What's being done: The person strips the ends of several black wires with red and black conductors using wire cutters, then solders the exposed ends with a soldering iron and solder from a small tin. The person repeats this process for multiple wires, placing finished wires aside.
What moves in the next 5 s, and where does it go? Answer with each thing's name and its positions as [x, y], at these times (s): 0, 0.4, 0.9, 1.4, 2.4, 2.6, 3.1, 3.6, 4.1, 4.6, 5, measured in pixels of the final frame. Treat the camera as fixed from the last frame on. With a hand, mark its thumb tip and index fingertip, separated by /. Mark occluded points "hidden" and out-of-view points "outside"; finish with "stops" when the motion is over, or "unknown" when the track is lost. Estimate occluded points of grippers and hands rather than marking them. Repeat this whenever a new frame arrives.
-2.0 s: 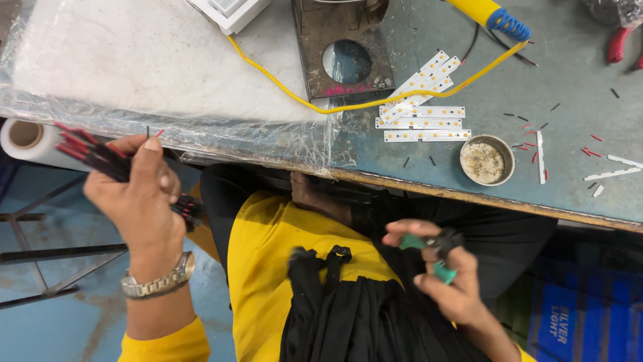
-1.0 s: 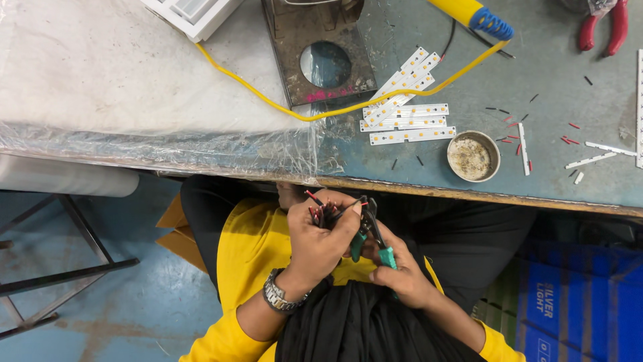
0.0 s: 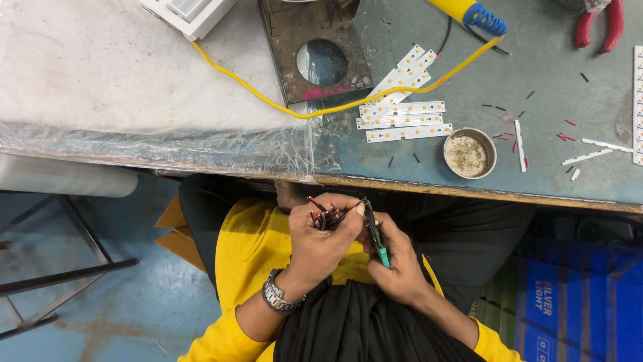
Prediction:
bundle of black wires with red tips: [327, 219] [336, 230] [280, 261] [330, 236] [333, 233] [332, 233] [329, 235] [329, 237] [321, 239] [318, 239] [287, 251]
green-handled wire cutters: [375, 231] [385, 242] [487, 249] [388, 238] [381, 248] [379, 249] [382, 246] [383, 247] [374, 249] [367, 255] [536, 267]
left hand: [359, 212]/[361, 209] [374, 222]/[374, 218] [345, 239]/[345, 237] [363, 227]/[364, 233] [365, 226]/[360, 231] [364, 227]/[360, 232] [360, 229]/[359, 232] [361, 230]/[361, 234] [350, 232]/[349, 236] [348, 240]/[347, 243] [334, 252]/[329, 252]
right hand: [375, 260]/[361, 222] [379, 268]/[376, 238] [421, 273]/[416, 258] [392, 283]/[368, 234] [389, 283]/[362, 242] [390, 284]/[361, 247] [390, 275]/[365, 239] [392, 274]/[367, 240] [382, 273]/[361, 243] [374, 281]/[362, 253] [434, 299]/[446, 263]

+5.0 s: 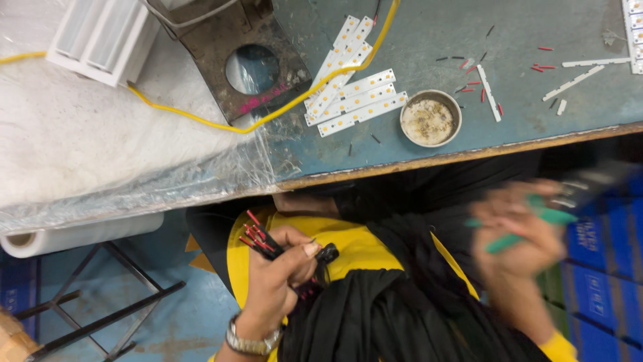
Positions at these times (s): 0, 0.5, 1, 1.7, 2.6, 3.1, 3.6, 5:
bundle of black wires with red tips: [280, 257] [333, 232] [336, 234] [329, 223] [338, 225] [332, 222] [330, 219] [334, 217]
green-handled wire cutters: [543, 212] [444, 212] [438, 216] [438, 222] [441, 234] [435, 238] [433, 230] [390, 222]
left hand: [326, 247]/[323, 247] [352, 221]/[353, 209] [362, 229]/[363, 225] [364, 214]/[360, 212] [368, 214]/[366, 217] [369, 207]/[370, 208] [364, 203]/[366, 205] [366, 203]/[368, 199]
right hand: [443, 269]/[446, 229] [440, 257]/[426, 206] [416, 229]/[415, 205] [422, 246]/[413, 219] [412, 262]/[408, 225] [411, 266]/[405, 228] [410, 264]/[400, 220] [393, 247]/[376, 218]

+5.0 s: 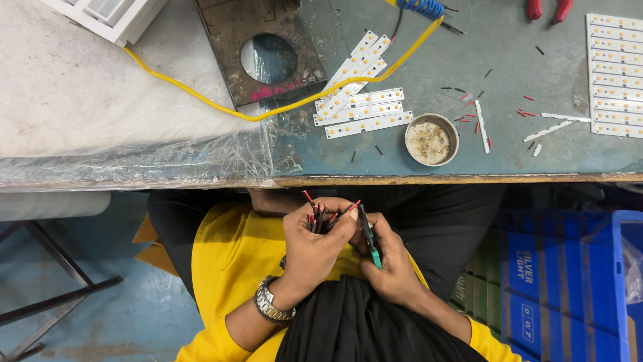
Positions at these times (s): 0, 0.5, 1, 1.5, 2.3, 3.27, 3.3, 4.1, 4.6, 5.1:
bundle of black wires with red tips: [318, 223] [325, 229] [299, 238] [309, 238] [312, 238] [308, 239] [308, 239] [316, 259] stops
green-handled wire cutters: [369, 236] [379, 241] [453, 248] [373, 246] [370, 249] [370, 250] [370, 250] [373, 256] stops
left hand: [352, 213]/[354, 210] [364, 223]/[366, 219] [331, 224]/[329, 227] [345, 231]/[343, 235] [345, 231]/[339, 236] [340, 232]/[334, 236] [340, 232]/[334, 237] [344, 235]/[339, 227] [341, 248]/[344, 231] [344, 243]/[344, 232]
right hand: [368, 261]/[356, 230] [374, 268]/[370, 245] [438, 271]/[446, 225] [383, 287]/[351, 241] [380, 283]/[352, 247] [377, 277]/[351, 242] [377, 277]/[351, 242] [386, 295]/[350, 254] [386, 289]/[353, 249] [384, 286]/[357, 253]

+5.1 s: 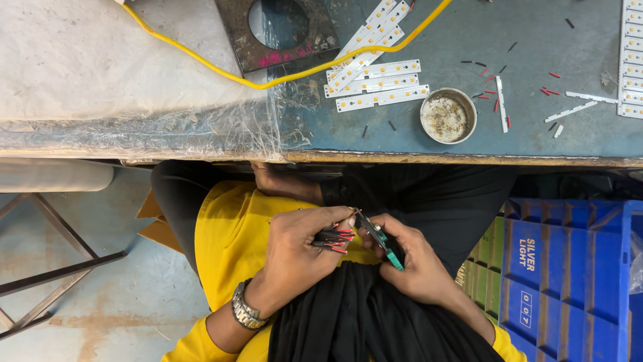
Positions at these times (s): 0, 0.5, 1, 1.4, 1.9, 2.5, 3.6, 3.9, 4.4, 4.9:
bundle of black wires with red tips: [316, 237] [318, 235] [296, 255] [316, 217] [323, 209] [321, 201] [324, 203] [318, 202] [323, 206] [324, 213]
green-handled wire cutters: [378, 238] [378, 237] [522, 228] [447, 214] [402, 231] [389, 236] [405, 233] [396, 239] [369, 228] [369, 223]
left hand: [350, 222]/[351, 211] [350, 223]/[351, 210] [343, 228]/[342, 220] [349, 211]/[344, 210] [338, 203]/[333, 197] [347, 195]/[339, 198] [354, 196]/[350, 197] [346, 191]/[345, 191] [346, 189]/[345, 188] [352, 195]/[347, 191]
right hand: [388, 268]/[362, 234] [386, 264]/[368, 240] [435, 261]/[441, 228] [430, 253]/[433, 209] [397, 270]/[384, 228] [388, 276]/[363, 234] [392, 268]/[382, 221] [387, 273]/[373, 227] [375, 268]/[350, 227] [369, 255]/[351, 214]

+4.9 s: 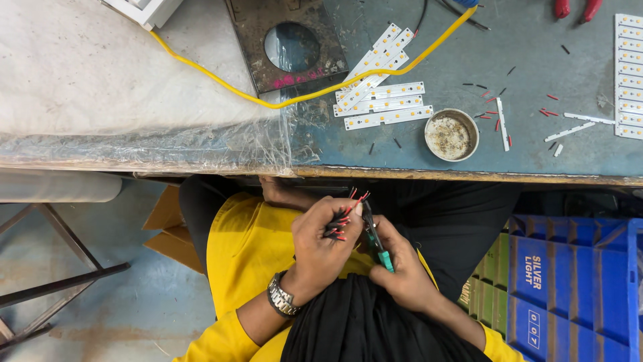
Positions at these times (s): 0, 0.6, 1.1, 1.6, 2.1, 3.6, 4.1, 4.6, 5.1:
bundle of black wires with red tips: [332, 227] [326, 226] [334, 225] [270, 242] [321, 222] [325, 228] [325, 227] [298, 237] [337, 225]
green-handled wire cutters: [375, 238] [370, 238] [375, 238] [560, 230] [386, 231] [377, 237] [377, 236] [540, 243] [459, 224]
left hand: [359, 211]/[354, 206] [352, 211]/[352, 209] [362, 212]/[362, 211] [331, 213]/[334, 209] [354, 217]/[357, 219] [355, 220]/[354, 224] [354, 218]/[352, 223] [330, 230]/[327, 234] [351, 223]/[351, 217]
right hand: [374, 270]/[356, 229] [368, 263]/[359, 230] [374, 266]/[368, 242] [490, 238]/[508, 186] [397, 266]/[366, 223] [380, 262]/[363, 237] [381, 261]/[369, 242] [508, 244]/[526, 223] [444, 260]/[443, 212]

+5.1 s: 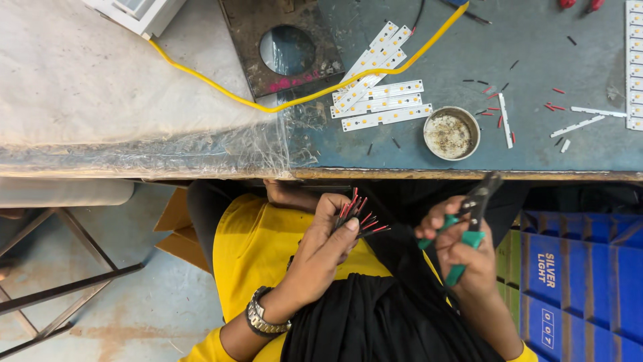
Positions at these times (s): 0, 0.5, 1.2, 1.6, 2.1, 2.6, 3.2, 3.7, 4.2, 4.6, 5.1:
bundle of black wires with red tips: [340, 226] [334, 233] [339, 239] [333, 236] [327, 232] [324, 241] [322, 249] [322, 250] [333, 253] [295, 258] [321, 227]
green-handled wire cutters: [465, 223] [458, 250] [431, 258] [430, 261] [396, 249] [393, 250] [394, 248] [394, 249] [401, 247] [594, 236] [391, 226]
left hand: [354, 224]/[353, 218] [366, 225]/[365, 227] [364, 232]/[368, 211] [364, 219]/[364, 208] [359, 209]/[354, 200] [359, 225]/[360, 204] [363, 246]/[365, 210] [363, 240]/[365, 212] [367, 249]/[373, 217] [344, 233]/[342, 209] [354, 215]/[362, 207]
right hand: [450, 260]/[449, 210] [434, 284]/[426, 238] [425, 282]/[407, 242] [426, 285]/[407, 245] [406, 292]/[372, 247] [403, 287]/[372, 250] [401, 277]/[382, 238] [401, 275]/[384, 244] [410, 276]/[398, 249] [525, 250]/[551, 195] [399, 260]/[374, 219]

